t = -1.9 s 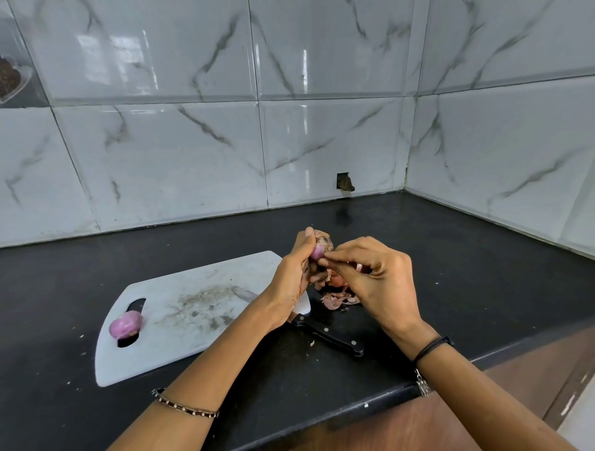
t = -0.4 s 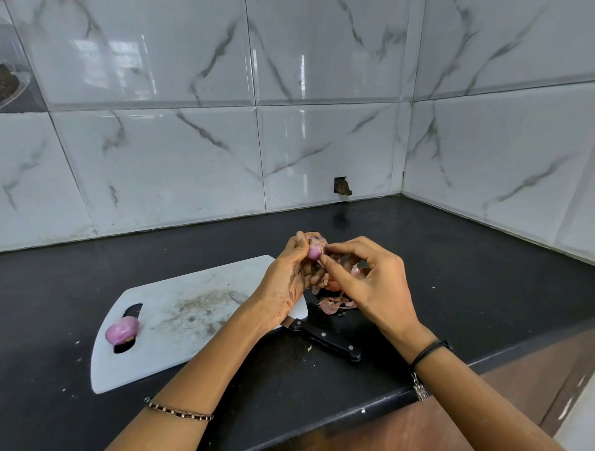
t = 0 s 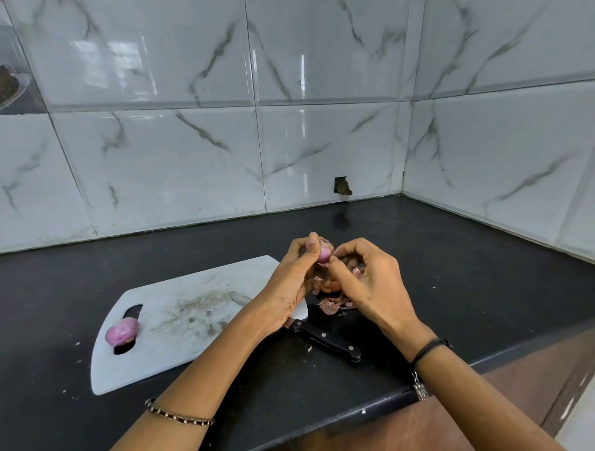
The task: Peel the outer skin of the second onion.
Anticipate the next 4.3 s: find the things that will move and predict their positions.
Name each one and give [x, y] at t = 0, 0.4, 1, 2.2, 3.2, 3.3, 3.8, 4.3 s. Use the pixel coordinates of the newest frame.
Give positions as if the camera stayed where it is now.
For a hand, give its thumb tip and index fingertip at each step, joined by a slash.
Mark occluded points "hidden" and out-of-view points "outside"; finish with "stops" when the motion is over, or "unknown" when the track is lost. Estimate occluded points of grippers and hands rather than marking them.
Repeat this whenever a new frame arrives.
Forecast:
left hand: [319, 234]/[329, 247] [331, 261]/[325, 240] [319, 268]/[326, 230] [310, 231]/[326, 254] [320, 238]/[335, 260] stops
right hand: [331, 257]/[334, 259] [336, 250]/[337, 265] [340, 253]/[347, 272] [333, 244]/[337, 254] [312, 277]/[323, 252] [313, 276]/[325, 256] [313, 275]/[322, 250] [312, 274]/[325, 250]

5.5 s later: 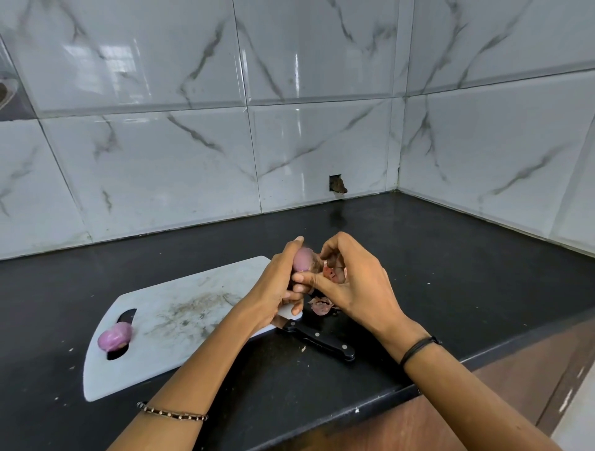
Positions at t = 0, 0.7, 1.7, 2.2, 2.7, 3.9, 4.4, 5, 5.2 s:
left hand: [306, 238]/[305, 281] [306, 242]/[307, 277] [301, 231]/[327, 258] [305, 230]/[321, 252] [307, 234]/[332, 249] [315, 239]/[321, 273] [316, 243]/[315, 283] [309, 238]/[318, 269] [308, 238]/[319, 267]
right hand: [297, 275]/[323, 258] [300, 276]/[306, 256] [306, 268]/[324, 259] [323, 259]/[323, 251] [321, 255]/[317, 241] [326, 255]/[326, 253] [322, 268]/[325, 265] [317, 262]/[319, 249] [317, 262]/[319, 248]

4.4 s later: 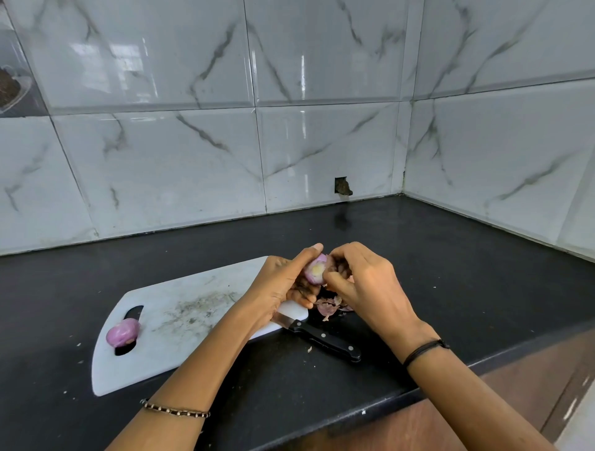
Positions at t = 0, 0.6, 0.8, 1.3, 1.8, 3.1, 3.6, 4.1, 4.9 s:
small red onion: [318, 269] [314, 261] [315, 259] [315, 255] [320, 258] [310, 251] [303, 264] [300, 270] [301, 269]
left hand: [323, 245]/[322, 284] [317, 240]/[325, 270] [316, 239]/[326, 268] [311, 235]/[330, 261] [318, 242]/[333, 261] [304, 236]/[320, 260] [310, 236]/[322, 267] stops
right hand: [329, 269]/[332, 266] [324, 263]/[327, 251] [324, 263]/[326, 250] [323, 262]/[328, 257] [328, 260]/[333, 257] [339, 255]/[339, 251] [320, 260]/[328, 261] [316, 276]/[315, 266] [317, 275]/[319, 265]

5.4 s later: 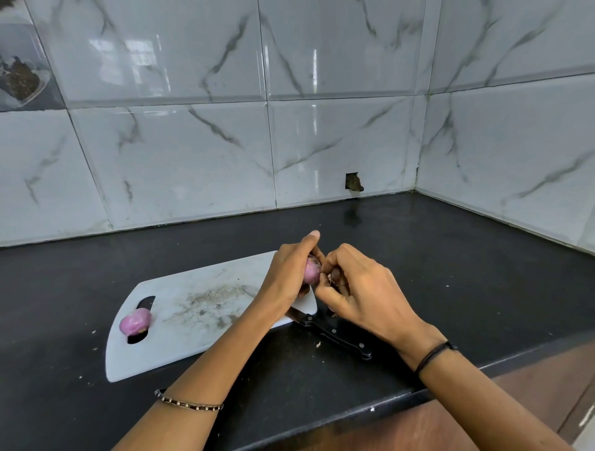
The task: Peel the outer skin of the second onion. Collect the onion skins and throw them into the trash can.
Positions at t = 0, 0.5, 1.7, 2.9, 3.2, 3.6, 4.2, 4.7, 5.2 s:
small red onion: [311, 271] [309, 268] [327, 258] [336, 247] [330, 246] [327, 254] [326, 269] [301, 283] [187, 286]
left hand: [318, 231]/[324, 267] [308, 228]/[324, 264] [317, 224]/[345, 252] [333, 235]/[342, 253] [320, 229]/[343, 252] [329, 226]/[330, 266] [300, 233]/[305, 263] [257, 283]/[261, 285] [149, 318]/[130, 287]
right hand: [321, 284]/[328, 278] [314, 278]/[322, 280] [319, 262]/[335, 255] [343, 240]/[346, 251] [354, 235]/[352, 250] [345, 243]/[337, 235] [310, 283]/[326, 259] [292, 295]/[304, 265] [176, 291]/[195, 279]

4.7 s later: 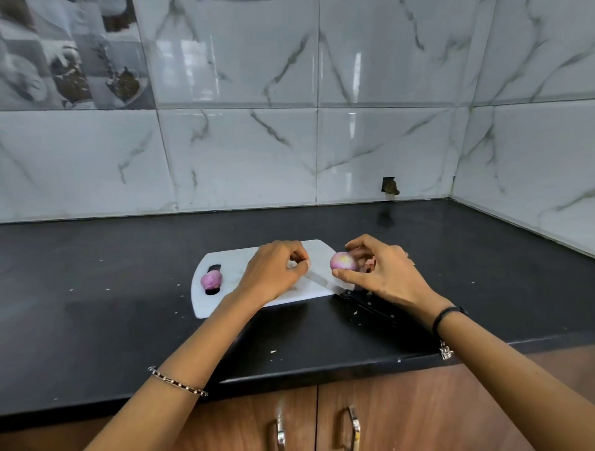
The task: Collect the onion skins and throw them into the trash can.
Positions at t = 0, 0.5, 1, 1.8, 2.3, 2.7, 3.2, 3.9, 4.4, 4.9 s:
small red onion: [343, 263] [252, 256] [211, 261] stops
black-handled knife: [342, 293] [342, 293] [342, 293] [341, 294] [340, 295] [321, 299] [314, 294] stops
pile of onion skins: [369, 265] [369, 265] [369, 265] [369, 265] [369, 265] [369, 265] [384, 273] [390, 276] [400, 264] [415, 262]
left hand: [306, 261]/[308, 262] [224, 277]/[209, 252] [216, 277]/[202, 268] [254, 278]/[243, 266] [298, 276]/[299, 273] [327, 250]/[328, 258] [381, 233]/[377, 243] [371, 229]/[368, 241] [396, 246]/[397, 261] [402, 242]/[411, 247]
right hand: [336, 272]/[346, 250] [245, 258]/[257, 252] [205, 263]/[220, 251] [296, 285]/[303, 271] [346, 304]/[352, 298] [326, 281]/[336, 280] [386, 229]/[375, 237] [415, 230]/[395, 247] [407, 230]/[379, 254] [415, 250]/[407, 246]

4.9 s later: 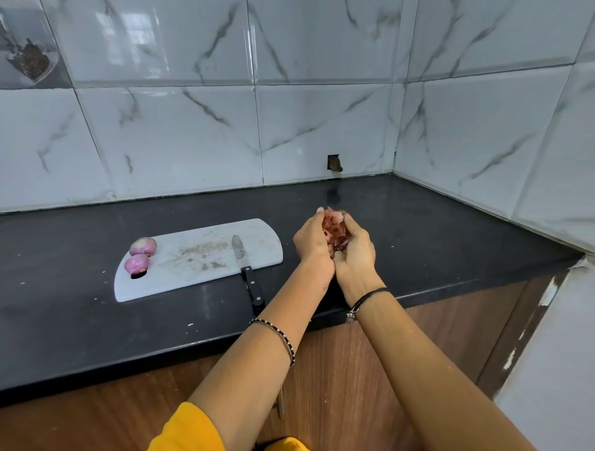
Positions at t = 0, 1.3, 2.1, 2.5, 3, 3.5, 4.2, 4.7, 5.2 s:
pile of onion skins: [334, 231] [531, 363] outside outside outside outside hidden hidden hidden
left hand: [328, 214]/[334, 217] [521, 336]/[522, 324] outside outside outside [433, 332]/[439, 344] [308, 242]/[302, 239] [286, 243]/[290, 235] [275, 248]/[274, 239]
right hand: [336, 219]/[330, 216] [527, 336]/[523, 332] outside outside outside [450, 336]/[434, 336] [353, 242]/[349, 240] [352, 239]/[355, 236] [299, 257]/[295, 239]

